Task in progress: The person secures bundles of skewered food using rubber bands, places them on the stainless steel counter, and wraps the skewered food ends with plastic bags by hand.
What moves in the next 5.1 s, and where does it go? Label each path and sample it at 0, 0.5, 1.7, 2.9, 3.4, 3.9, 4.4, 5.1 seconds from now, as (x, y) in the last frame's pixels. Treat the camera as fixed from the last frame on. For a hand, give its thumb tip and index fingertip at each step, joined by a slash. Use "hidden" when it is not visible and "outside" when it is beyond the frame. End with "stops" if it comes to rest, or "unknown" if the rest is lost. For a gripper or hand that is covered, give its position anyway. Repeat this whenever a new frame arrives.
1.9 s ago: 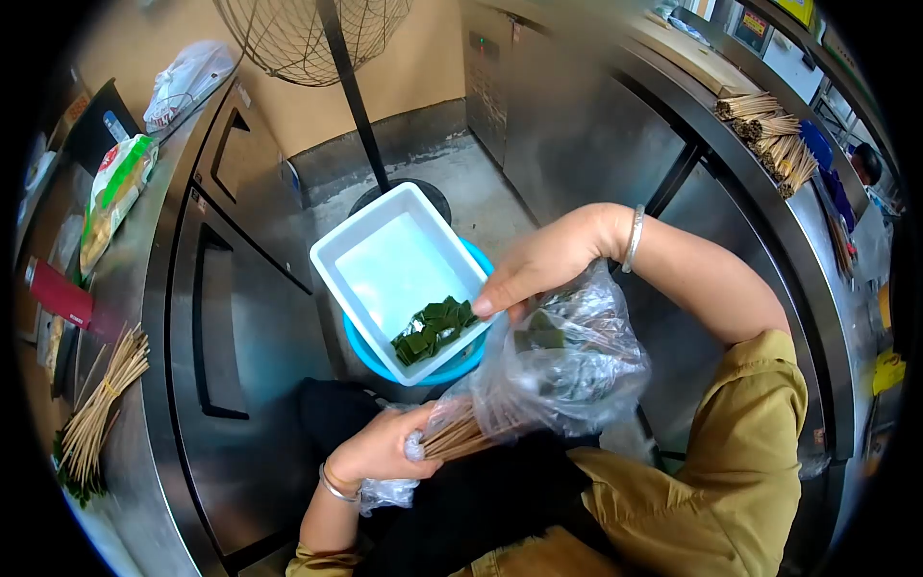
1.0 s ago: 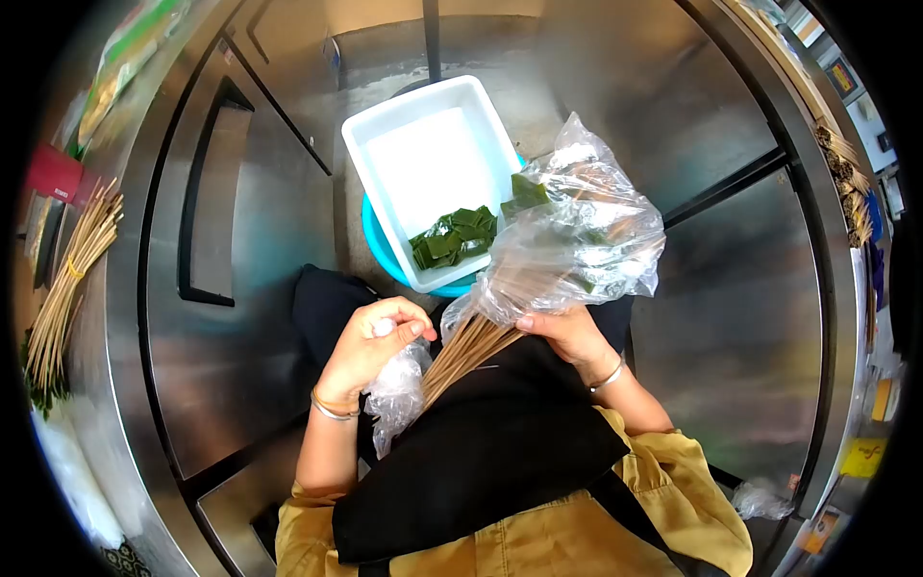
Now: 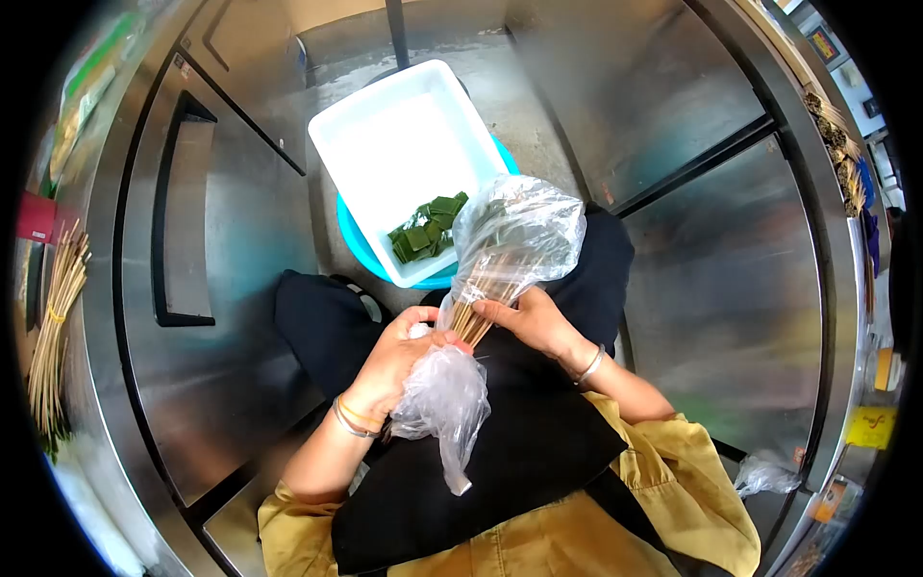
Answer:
bundle of kelp skewers: (483, 296) (485, 298) (441, 282) (442, 278) (456, 270) (460, 265) (459, 267) (464, 280)
clear plastic bag: (516, 235) (508, 235) (471, 228) (462, 236) (470, 236) (472, 237) (471, 242) (484, 246)
crumpled wad of plastic bags: (441, 397) (422, 381) (425, 344) (452, 357) (445, 357) (453, 358) (457, 362) (402, 388)
left hand: (451, 332)/(451, 319) (458, 314)/(482, 298) (434, 295)/(427, 297) (435, 311)/(415, 293) (422, 315)/(407, 302) (425, 315)/(410, 299) (426, 324)/(413, 306) (414, 354)/(415, 337)
right hand: (479, 305)/(474, 289) (472, 312)/(473, 297) (452, 297)/(443, 298) (440, 311)/(424, 294) (435, 314)/(425, 305) (433, 316)/(433, 308) (434, 325)/(431, 317) (444, 331)/(451, 324)

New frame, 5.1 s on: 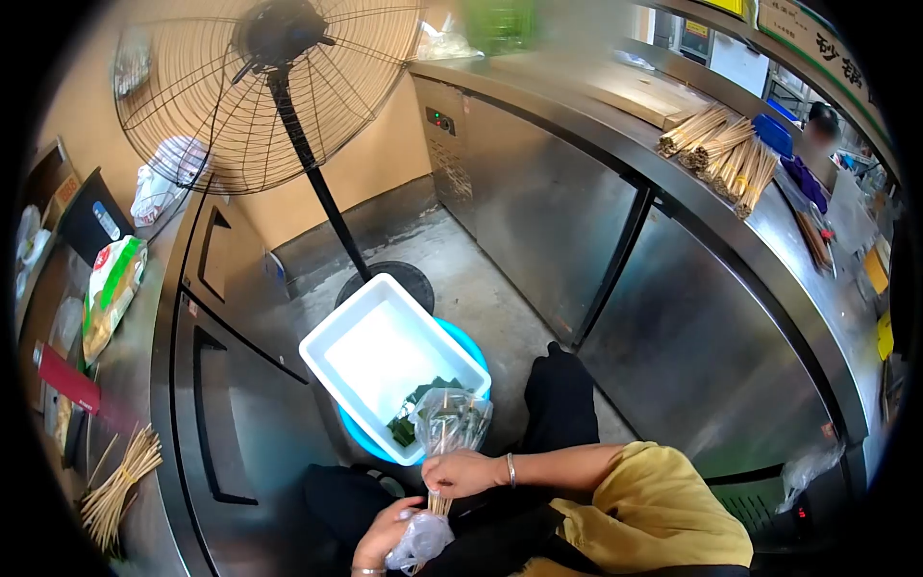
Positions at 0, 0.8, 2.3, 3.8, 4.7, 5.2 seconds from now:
bundle of kelp skewers: (446, 450) (402, 450) (371, 435) (396, 435) stops
clear plastic bag: (451, 421) (414, 388) (363, 356) (402, 373) (411, 380) (404, 382)
crumpled wad of plastic bags: (420, 541) (436, 540) (420, 506) (449, 502) (456, 504) (461, 507)
left hand: (423, 514)/(422, 501) (432, 490)/(414, 483) (402, 468)/(390, 445) (437, 473)/(404, 436) (443, 480)/(417, 442) (448, 489)/(410, 444)
right hand: (439, 492)/(443, 486) (425, 509)/(433, 500) (420, 440)/(434, 437) (428, 460)/(421, 454) (437, 456)/(428, 452) (438, 449)/(433, 437)

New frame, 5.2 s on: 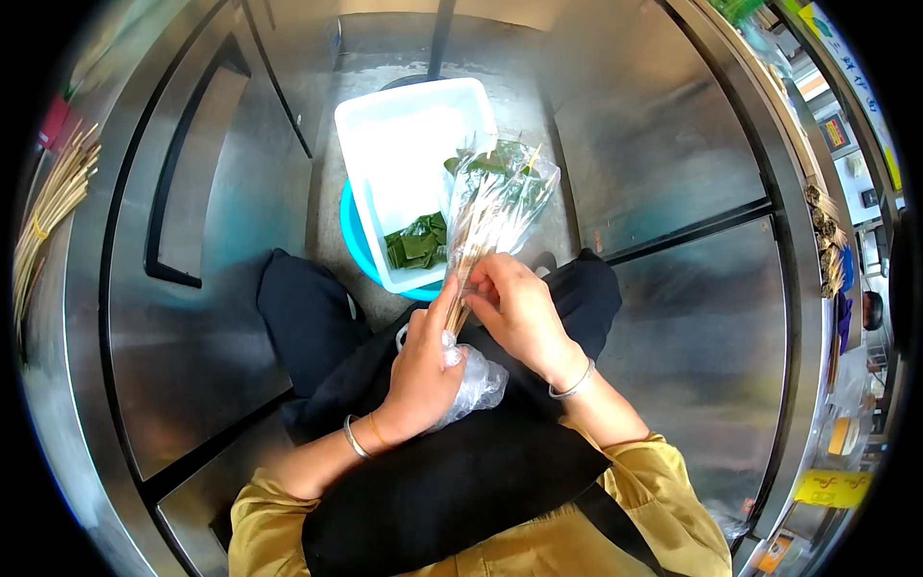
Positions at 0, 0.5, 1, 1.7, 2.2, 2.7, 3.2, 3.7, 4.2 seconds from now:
bundle of kelp skewers: (469, 260) (480, 260) (441, 238) (367, 189) hidden hidden hidden hidden hidden
clear plastic bag: (499, 199) (515, 207) (484, 159) (297, 60) hidden hidden hidden hidden hidden
bundle of kelp skewers: (43, 224) (43, 224) (43, 224) (43, 224) (43, 224) (43, 224) (43, 224) (43, 260) (472, 128)
crumpled wad of plastic bags: (473, 384) (474, 383) (442, 364) (439, 382) (395, 348) (406, 315) (418, 305) (415, 314) (337, 325)
left hand: (461, 353)/(452, 277) (462, 353)/(456, 284) (444, 325)/(412, 252) (433, 350)/(412, 290) (391, 319)/(383, 292) (399, 296)/(400, 276) (410, 288)/(407, 271) (407, 293)/(406, 273) (328, 275)/(350, 257)
right hand: (475, 299)/(480, 281) (478, 295)/(481, 286) (456, 320)/(457, 301) (334, 307)/(335, 252) (79, 147)/(104, 80) unknown

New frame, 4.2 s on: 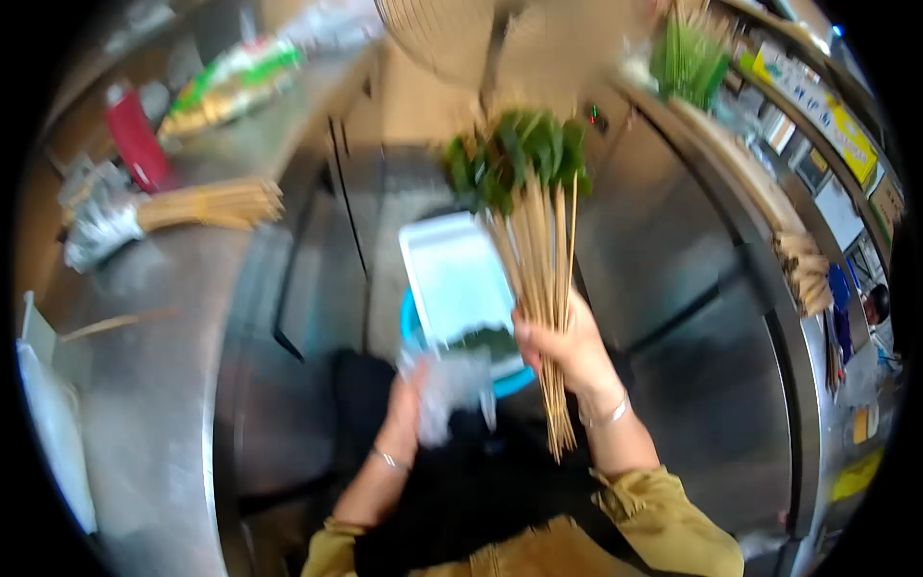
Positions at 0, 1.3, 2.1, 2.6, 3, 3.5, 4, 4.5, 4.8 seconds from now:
bundle of kelp skewers: (537, 260) (653, 302) (553, 300) (613, 290) (694, 278) (697, 285) (660, 296) (653, 307) (536, 318)
clear plastic bag: (459, 387) (566, 366) (512, 332) (523, 317) (569, 337) (550, 341) (546, 349) (555, 341) (583, 314)
crumpled wad of plastic bags: (425, 397) (443, 372) (490, 358) (457, 402) (429, 410) (464, 406) (467, 412) (519, 382) (497, 368)
left hand: (423, 358)/(436, 347) (443, 362)/(440, 339) (486, 320)/(492, 307) (449, 368)/(461, 356) (442, 379)/(431, 354) (464, 374)/(465, 355) (480, 372)/(466, 374) (521, 343)/(511, 341) (483, 319)/(482, 323)
right hand: (517, 327)/(521, 288) (633, 312)/(635, 298) (552, 343)/(563, 307) (591, 317)/(602, 299) (644, 320)/(657, 290) (646, 331)/(661, 308) (626, 330)/(644, 309) (620, 357)/(622, 306) (561, 374)/(554, 328)

